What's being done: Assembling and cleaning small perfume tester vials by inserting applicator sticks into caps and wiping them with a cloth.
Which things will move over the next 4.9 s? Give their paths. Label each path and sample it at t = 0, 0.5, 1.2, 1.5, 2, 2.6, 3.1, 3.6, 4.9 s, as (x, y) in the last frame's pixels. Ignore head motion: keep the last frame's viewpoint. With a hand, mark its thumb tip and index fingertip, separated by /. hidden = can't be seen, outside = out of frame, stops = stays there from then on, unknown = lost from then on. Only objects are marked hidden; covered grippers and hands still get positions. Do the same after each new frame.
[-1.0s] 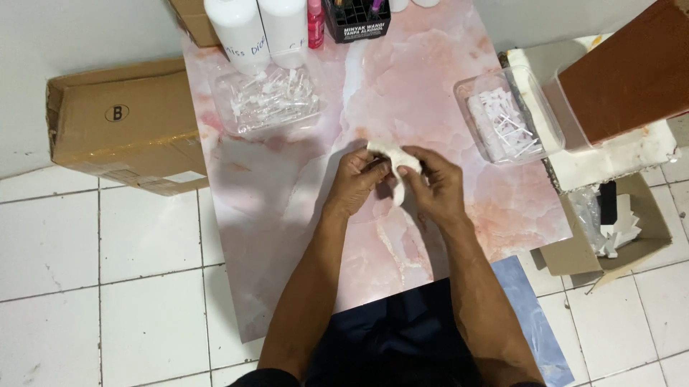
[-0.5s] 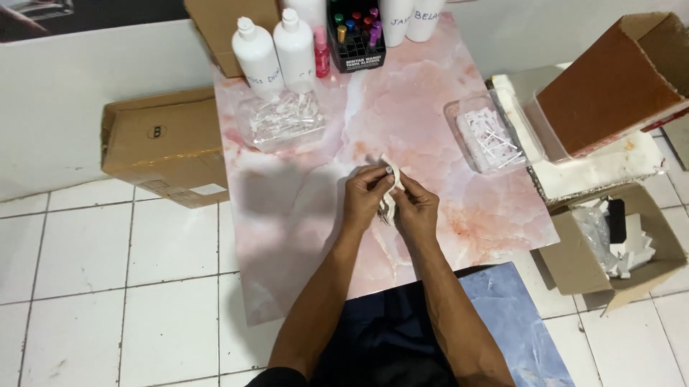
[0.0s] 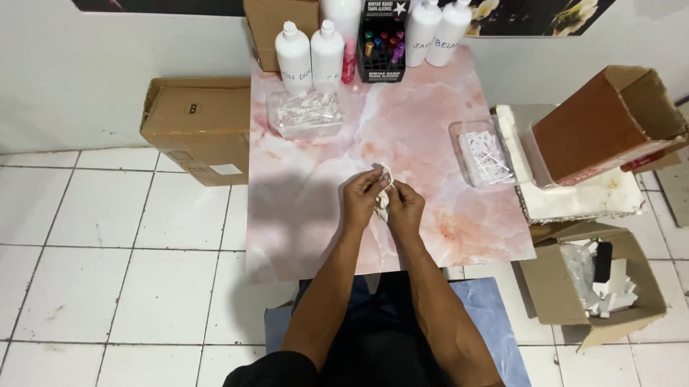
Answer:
cream wiping cloth: (383, 198) (386, 197) (381, 185) (380, 195) (403, 183) (410, 168) stops
small clear tester vial: (383, 177) (385, 183) (377, 181) (374, 180) (369, 178) (333, 164) hidden hidden hidden
left hand: (388, 180)/(381, 167) (384, 185)/(382, 175) (384, 186)/(379, 179) (385, 187)/(379, 176) (378, 183)/(369, 172) (344, 165)/(336, 155) (299, 112)/(291, 98) (317, 115)/(315, 108) (596, 99)/(593, 107)
right hand: (386, 184)/(384, 179) (388, 186)/(387, 179) (382, 182)/(383, 170) (388, 186)/(385, 175) (414, 174)/(415, 166) (345, 161)/(340, 153) (303, 103)/(299, 98) (327, 106)/(319, 94) (604, 136)/(583, 133)

